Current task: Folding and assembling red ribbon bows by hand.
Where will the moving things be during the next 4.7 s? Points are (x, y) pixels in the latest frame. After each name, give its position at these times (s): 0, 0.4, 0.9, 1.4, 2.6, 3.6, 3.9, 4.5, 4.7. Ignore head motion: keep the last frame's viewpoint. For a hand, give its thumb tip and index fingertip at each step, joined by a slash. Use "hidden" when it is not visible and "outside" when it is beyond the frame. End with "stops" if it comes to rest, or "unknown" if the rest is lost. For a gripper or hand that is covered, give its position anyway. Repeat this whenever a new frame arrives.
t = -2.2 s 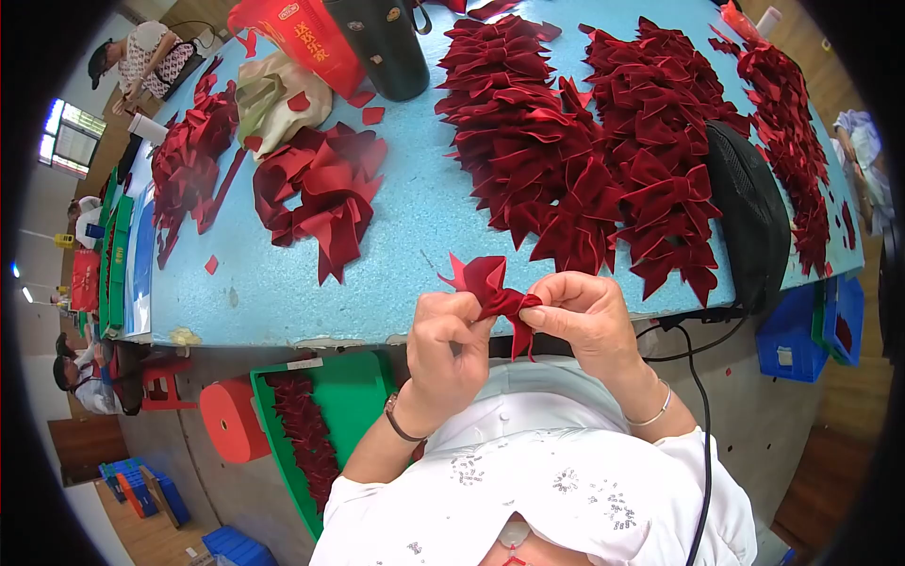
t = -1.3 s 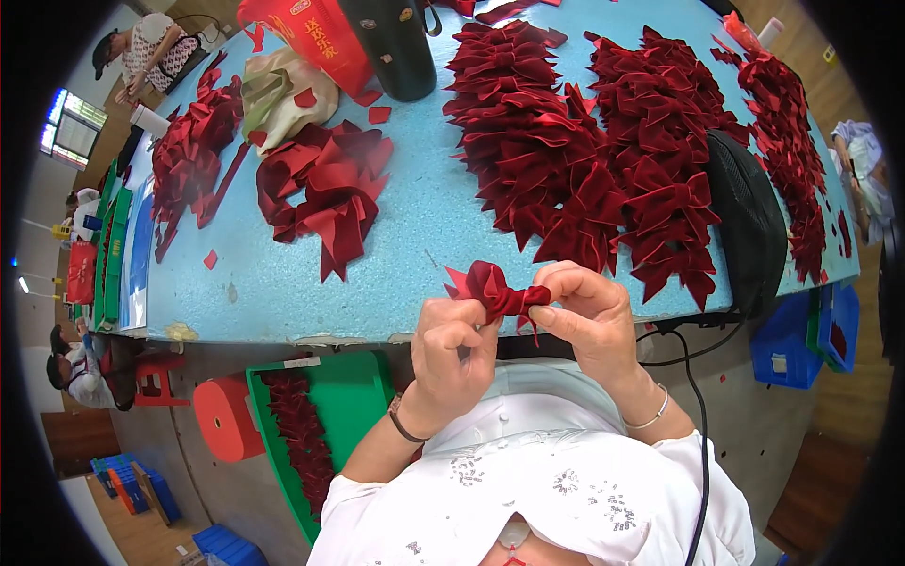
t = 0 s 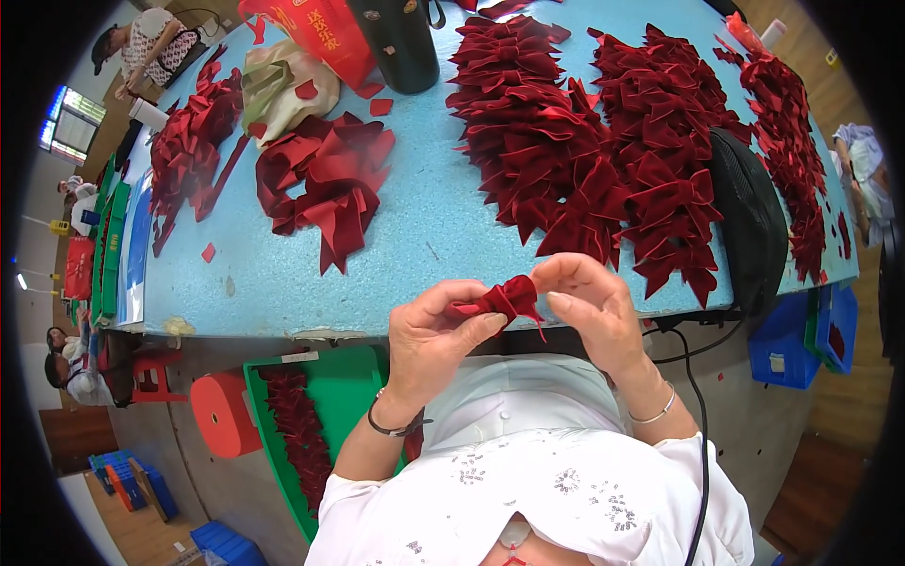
red velvet ribbon: (503, 299) (506, 301) (512, 310) (510, 305) (516, 312) (515, 310) (515, 309) (523, 315) (517, 323)
left hand: (497, 317)/(489, 292) (498, 323)/(487, 293) (503, 327)/(498, 301) (494, 314)/(503, 298) (505, 325)/(510, 303) (494, 314)/(515, 303) (501, 317)/(509, 303) (510, 327)/(513, 312) (512, 331)/(515, 315)
right hand: (549, 294)/(541, 272) (541, 306)/(531, 288) (535, 314)/(530, 302) (529, 311)/(530, 286) (527, 310)/(528, 293) (530, 309)/(522, 292) (528, 305)/(528, 279) (525, 315)/(520, 286) (528, 321)/(516, 296)

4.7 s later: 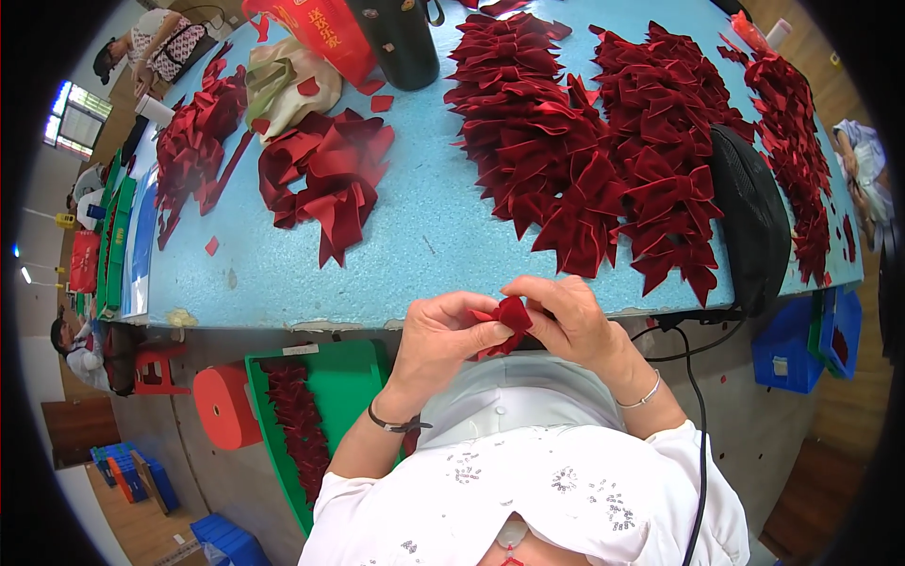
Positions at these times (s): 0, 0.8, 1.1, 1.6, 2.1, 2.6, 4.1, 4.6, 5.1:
red velvet ribbon: (511, 317) (522, 303) (521, 309) (524, 304) (533, 307) (539, 302) (518, 302) (507, 310) (504, 296)
left hand: (505, 324)/(509, 310) (474, 317)/(493, 304) (505, 332)/(499, 304) (485, 329)/(482, 329) (497, 345)/(490, 323) (509, 339)/(511, 321) (489, 301)/(494, 275) (477, 285)/(491, 272) (490, 272)/(492, 272)
right hand: (522, 315)/(511, 291) (550, 290)/(549, 279) (548, 299)/(548, 283) (551, 293)/(546, 278) (560, 296)/(559, 280) (561, 291)/(556, 276) (552, 292)/(539, 277) (535, 306)/(540, 293) (518, 315)/(523, 299)

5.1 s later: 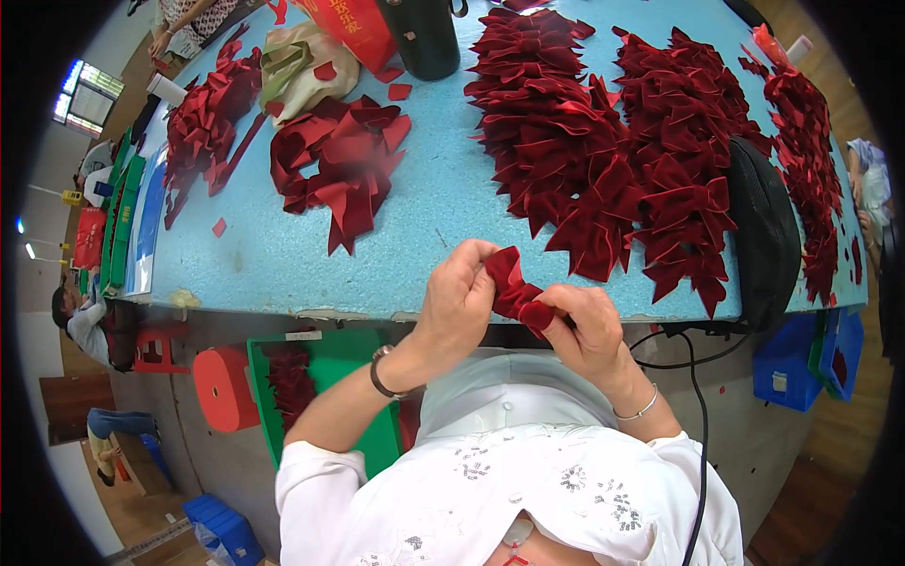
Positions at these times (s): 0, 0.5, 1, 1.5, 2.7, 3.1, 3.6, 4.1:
red velvet ribbon: (516, 294) (510, 280) (513, 300) (509, 300) (541, 400) (517, 320) (503, 321) (537, 402)
left hand: (503, 269)/(505, 269) (468, 258)/(464, 251) (489, 281)/(485, 261) (477, 279)/(483, 268) (535, 429)/(556, 440) (480, 304)/(467, 287) (456, 298)/(437, 281) (520, 433)/(546, 441)
right hand: (529, 314)/(536, 299) (542, 279)/(538, 264) (524, 298)/(526, 288) (529, 293)/(530, 279) (539, 350)/(546, 336) (555, 312)/(554, 290) (537, 315)/(549, 288) (534, 341)/(551, 313)

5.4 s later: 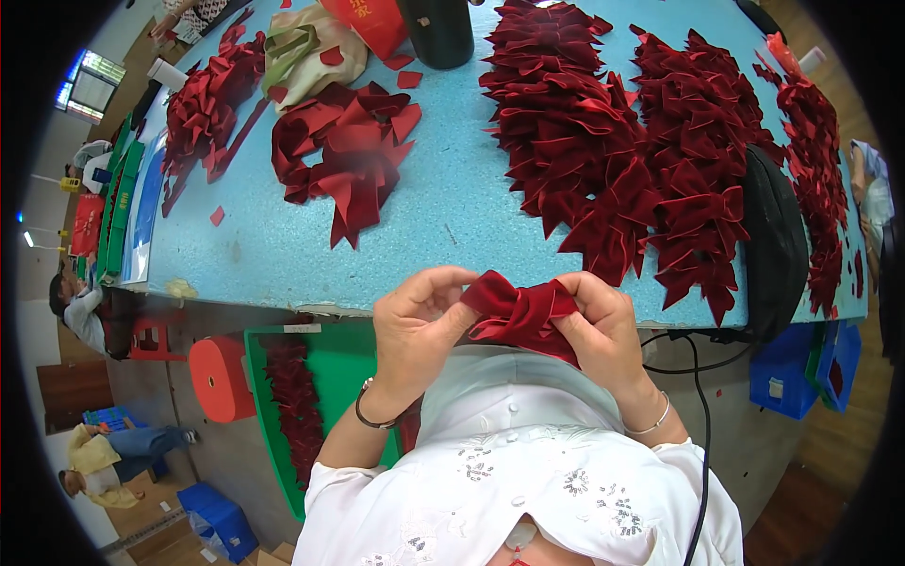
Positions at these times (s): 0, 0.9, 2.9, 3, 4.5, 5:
red velvet ribbon: (523, 311) (501, 310) (567, 440) (562, 430) (497, 298) (510, 334)
left hand: (480, 300)/(468, 276) (439, 286)/(459, 268) (571, 469)/(582, 435) (582, 459)/(581, 438) (447, 257)/(455, 258) (481, 358)/(506, 315)
right hand: (554, 302)/(545, 295) (544, 327)/(534, 321) (576, 436)/(580, 427) (584, 428)/(589, 418) (525, 324)/(512, 316) (518, 347)/(522, 350)

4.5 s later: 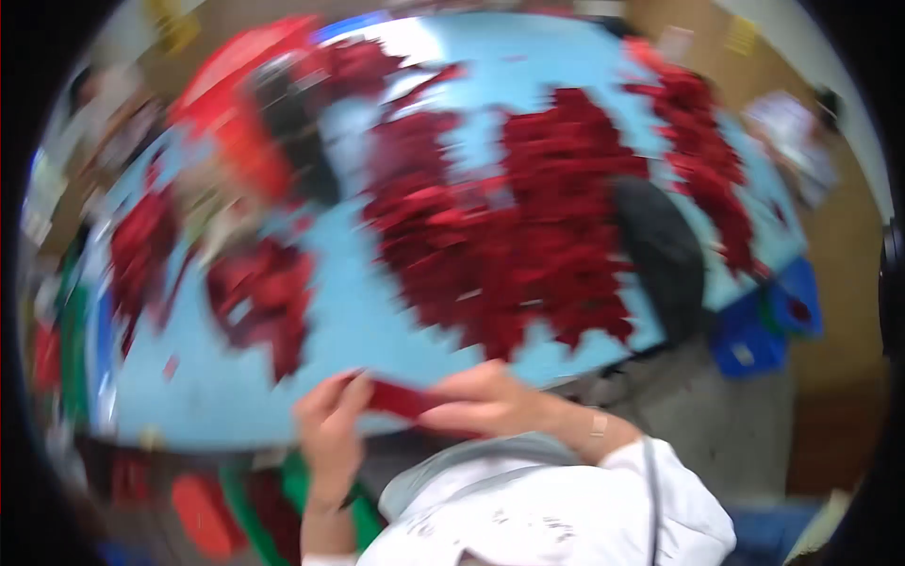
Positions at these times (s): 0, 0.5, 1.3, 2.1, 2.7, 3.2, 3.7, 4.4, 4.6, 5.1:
red velvet ribbon: (406, 403) (423, 429) (401, 407) (379, 424) (381, 412) (401, 406) (406, 425) (399, 446) stops
left hand: (357, 381)/(365, 379) (408, 453)/(419, 414) (388, 396)/(401, 384) (358, 420)/(381, 409) (349, 403)/(355, 379) (331, 401)/(354, 383) (380, 421)/(385, 406) (376, 442)/(375, 427) (373, 437)/(373, 425) (377, 428)/(385, 422)
right hand: (431, 419)/(423, 414) (427, 438)/(437, 439) (420, 387)/(407, 380) (408, 417)/(388, 406) (402, 416)/(393, 407) (413, 406)/(413, 403) (417, 428)/(422, 419) (408, 438)/(409, 424) (406, 443)/(407, 425) (411, 442)/(413, 435)

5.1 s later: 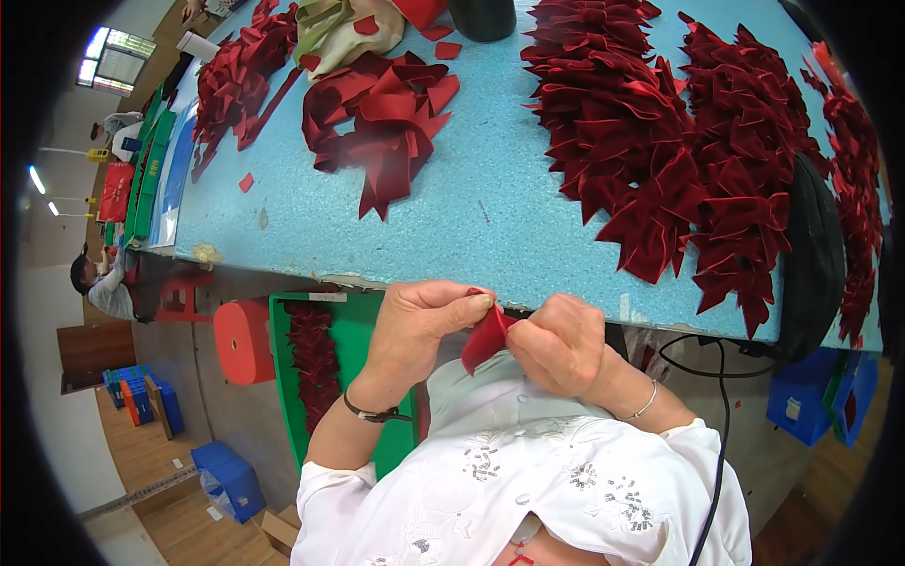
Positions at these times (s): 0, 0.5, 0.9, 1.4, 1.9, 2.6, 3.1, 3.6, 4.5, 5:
red velvet ribbon: (488, 335) (481, 326) (497, 345) (500, 318) (503, 297) (509, 294) (457, 284) (393, 400) (512, 273) (492, 280)
left hand: (477, 301)/(489, 297) (485, 298)/(491, 296) (495, 301)/(499, 299) (498, 272)/(500, 279) (514, 262)/(515, 270) (507, 240)/(510, 253) (451, 237)/(467, 246) (367, 336)/(389, 332) (477, 233)/(495, 231) (472, 227)/(496, 228)
right hand: (508, 331)/(520, 326) (510, 334)/(519, 332) (505, 341)/(511, 334) (517, 327)/(518, 309) (519, 328)/(525, 320) (508, 320)/(526, 309) (461, 350)/(450, 330) (485, 377)/(484, 363) (502, 289)/(499, 281) (497, 271)/(482, 271)

